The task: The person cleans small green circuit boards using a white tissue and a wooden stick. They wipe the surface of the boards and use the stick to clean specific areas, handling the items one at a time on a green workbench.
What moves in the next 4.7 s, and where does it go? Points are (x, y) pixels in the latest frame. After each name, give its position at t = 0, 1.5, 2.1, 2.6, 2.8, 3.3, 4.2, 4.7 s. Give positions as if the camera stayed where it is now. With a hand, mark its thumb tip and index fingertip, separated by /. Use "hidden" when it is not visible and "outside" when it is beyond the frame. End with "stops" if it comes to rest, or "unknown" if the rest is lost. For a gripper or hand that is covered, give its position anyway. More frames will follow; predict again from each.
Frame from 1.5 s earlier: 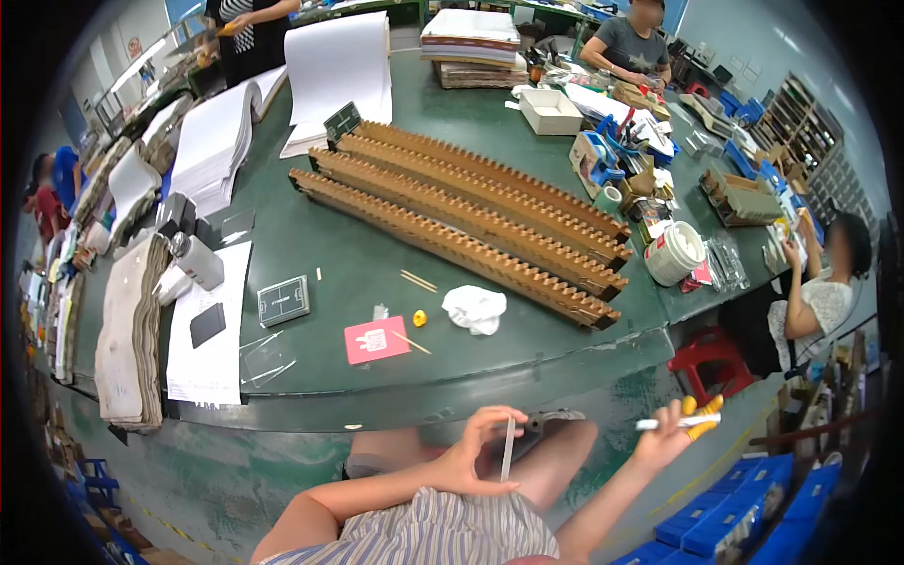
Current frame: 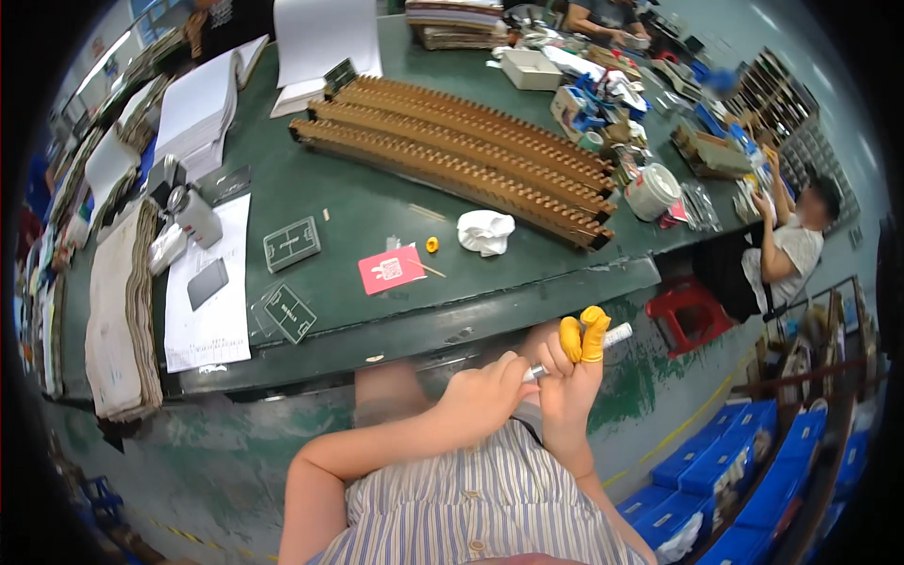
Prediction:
white marker pen: (582, 350) (624, 326) (657, 374) (625, 407) (647, 402) (634, 369) hidden hidden
white marker cap: (530, 374) (547, 306) (612, 368) (600, 407) (629, 396) (620, 346) hidden hidden
left hand: (537, 390)/(513, 379) (557, 320)/(554, 302) (603, 383)/(603, 368) (590, 419)/(588, 409) (619, 367)/(605, 365) (590, 334)/(587, 337) (392, 413)/(385, 416) (379, 404)/(377, 406)
right hand: (602, 324)/(580, 335) (670, 300)/(665, 308) (691, 363)/(658, 377) (653, 398)/(628, 411) (659, 397)/(638, 408) (648, 368)/(636, 360) (627, 301)/(623, 294) (685, 329)/(692, 315)

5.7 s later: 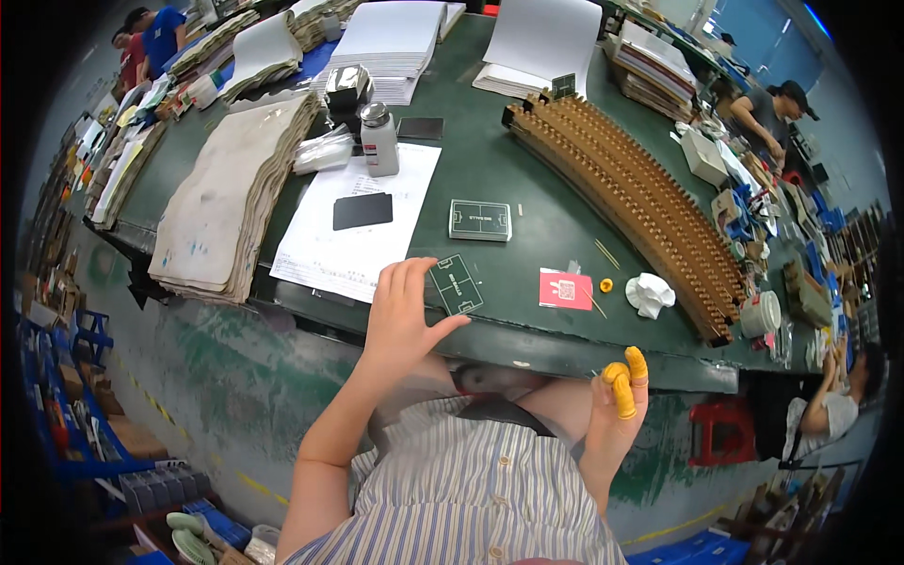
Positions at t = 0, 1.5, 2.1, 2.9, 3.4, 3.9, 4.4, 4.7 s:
green card with soccer field print: (456, 285) (504, 304) (507, 307) (509, 308) (508, 306) (527, 322) (528, 329) (529, 331)
left hand: (462, 321)/(432, 260) (521, 346)/(495, 259) (522, 346)/(502, 262) (521, 347)/(503, 260) (519, 348)/(506, 260) (526, 361)/(531, 276) (523, 365)/(541, 286) (522, 364)/(544, 289)
right hand: (621, 380)/(629, 350) (565, 313)/(569, 295) (558, 314)/(566, 297) (555, 315)/(564, 300) (613, 329)/(613, 300) (575, 331)/(583, 310) (543, 342)/(546, 323) (540, 343)/(542, 329)

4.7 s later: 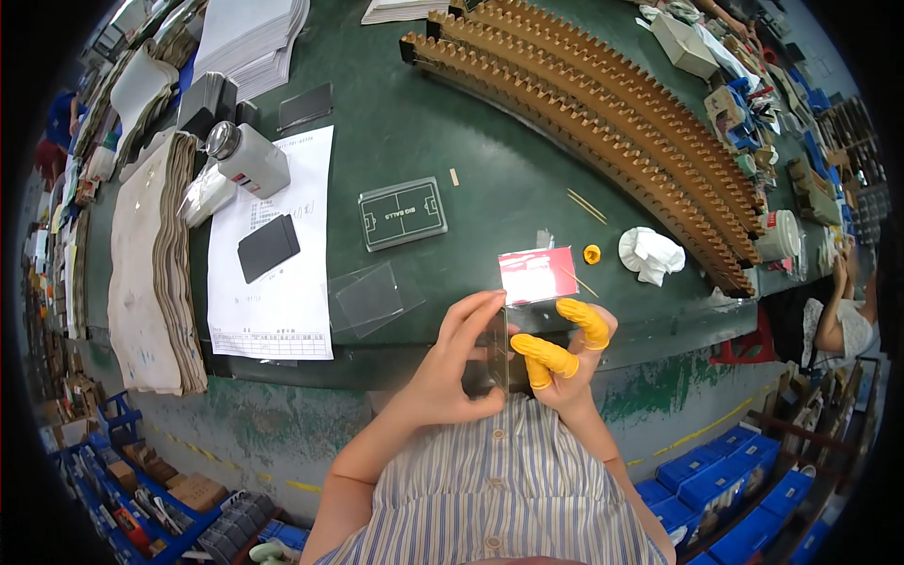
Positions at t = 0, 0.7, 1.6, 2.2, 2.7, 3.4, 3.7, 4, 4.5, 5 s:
left hand: (500, 383)/(506, 294) (496, 381)/(503, 294) (488, 381)/(503, 297) (486, 382)/(503, 298) (487, 381)/(500, 295) (491, 381)/(499, 290) (492, 380)/(494, 289) (492, 379)/(490, 287) (506, 385)/(489, 286) (510, 392)/(497, 292)
right hand: (517, 352)/(514, 340) (521, 348)/(516, 341) (532, 338)/(518, 334) (530, 341)/(522, 328) (530, 345)/(520, 338) (525, 353)/(518, 343) (518, 360)/(517, 351) (521, 362)/(523, 347) (541, 342)/(536, 327) (541, 344)/(525, 342)

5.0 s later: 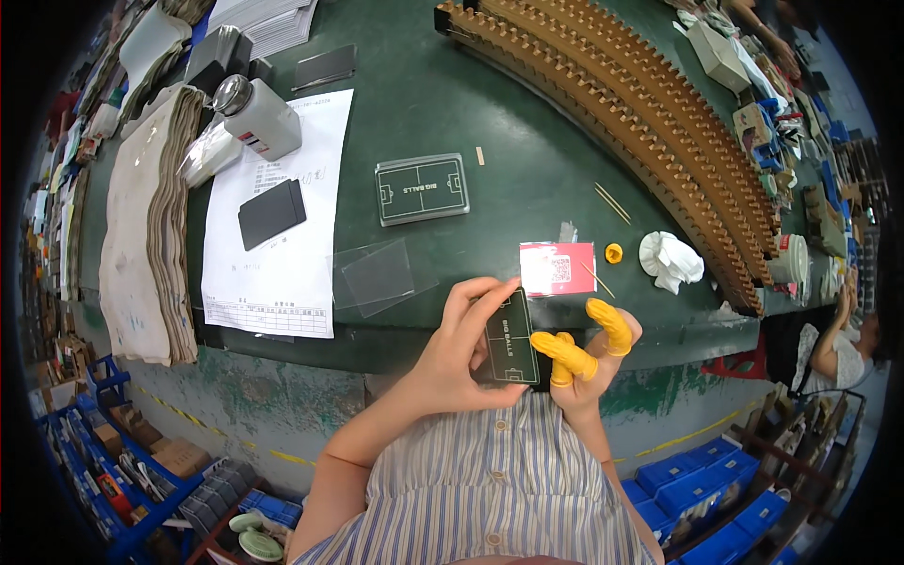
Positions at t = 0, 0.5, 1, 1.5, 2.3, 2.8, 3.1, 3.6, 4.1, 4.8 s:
green card with soccer field print: (513, 336) (511, 341) (514, 341) (511, 342) (507, 340) (508, 338) (496, 328) (500, 332) stops
left hand: (517, 386)/(515, 282) (516, 387)/(517, 286) (514, 385)/(519, 290) (508, 379)/(514, 289) (507, 376)/(512, 287) (513, 378)/(511, 280) (511, 373)/(498, 272) (513, 371)/(503, 277) (513, 369)/(503, 271) (510, 371)/(504, 270)
right hand: (553, 340)/(539, 337) (553, 343)/(534, 345) (552, 330)/(535, 325) (550, 333)/(541, 327) (546, 338)/(535, 336) (556, 337)/(544, 331) (573, 290)/(571, 267) (552, 293)/(555, 273) (544, 352)/(548, 335) (518, 364)/(543, 334)

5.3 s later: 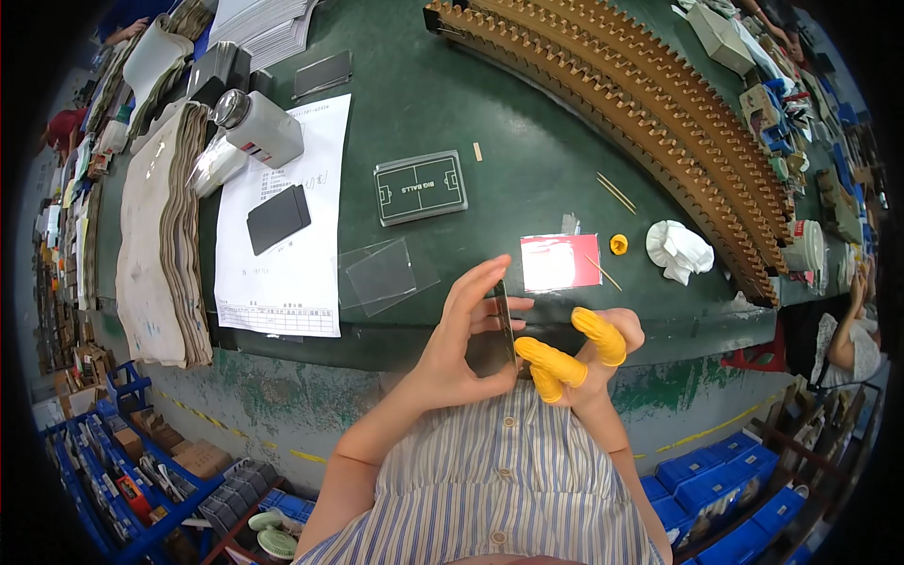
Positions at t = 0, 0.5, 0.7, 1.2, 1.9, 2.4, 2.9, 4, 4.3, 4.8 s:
left hand: (514, 365)/(504, 264) (513, 365)/(506, 266) (513, 366)/(508, 267) (513, 365)/(509, 267) (511, 364)/(510, 267) (514, 362)/(506, 263) (521, 364)/(506, 263) (494, 373)/(518, 283) stops
right hand: (520, 362)/(544, 330) (519, 359)/(545, 326) (522, 357)/(550, 323) (522, 354)/(528, 333) (522, 363)/(532, 342) (531, 365)/(534, 343) (621, 335)/(596, 304) (525, 345)/(550, 323) (524, 357)/(566, 326) (524, 362)/(539, 353)

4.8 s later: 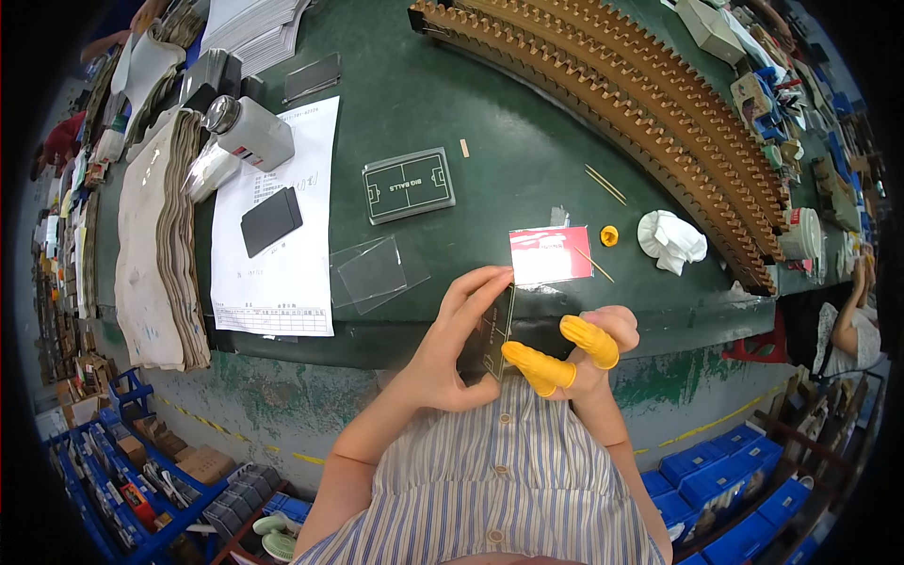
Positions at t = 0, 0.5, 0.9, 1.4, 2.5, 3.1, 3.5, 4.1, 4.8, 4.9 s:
green card with soccer field print: (499, 333) (499, 333) (497, 332) (486, 324) (485, 346) stops
left hand: (486, 367)/(507, 274) (486, 368)/(506, 273) (489, 370)/(505, 271) (489, 373)/(499, 267) (489, 365)/(519, 296) (483, 363)/(522, 296) (496, 366)/(506, 286) stops
right hand: (516, 356)/(530, 347) (518, 352)/(529, 338) (504, 384)/(544, 351) (517, 364)/(527, 335) (516, 354)/(510, 338) (525, 340)/(520, 325) (549, 282)/(554, 259) (542, 284)/(553, 260) (540, 330)/(541, 310) (528, 338)/(527, 322)

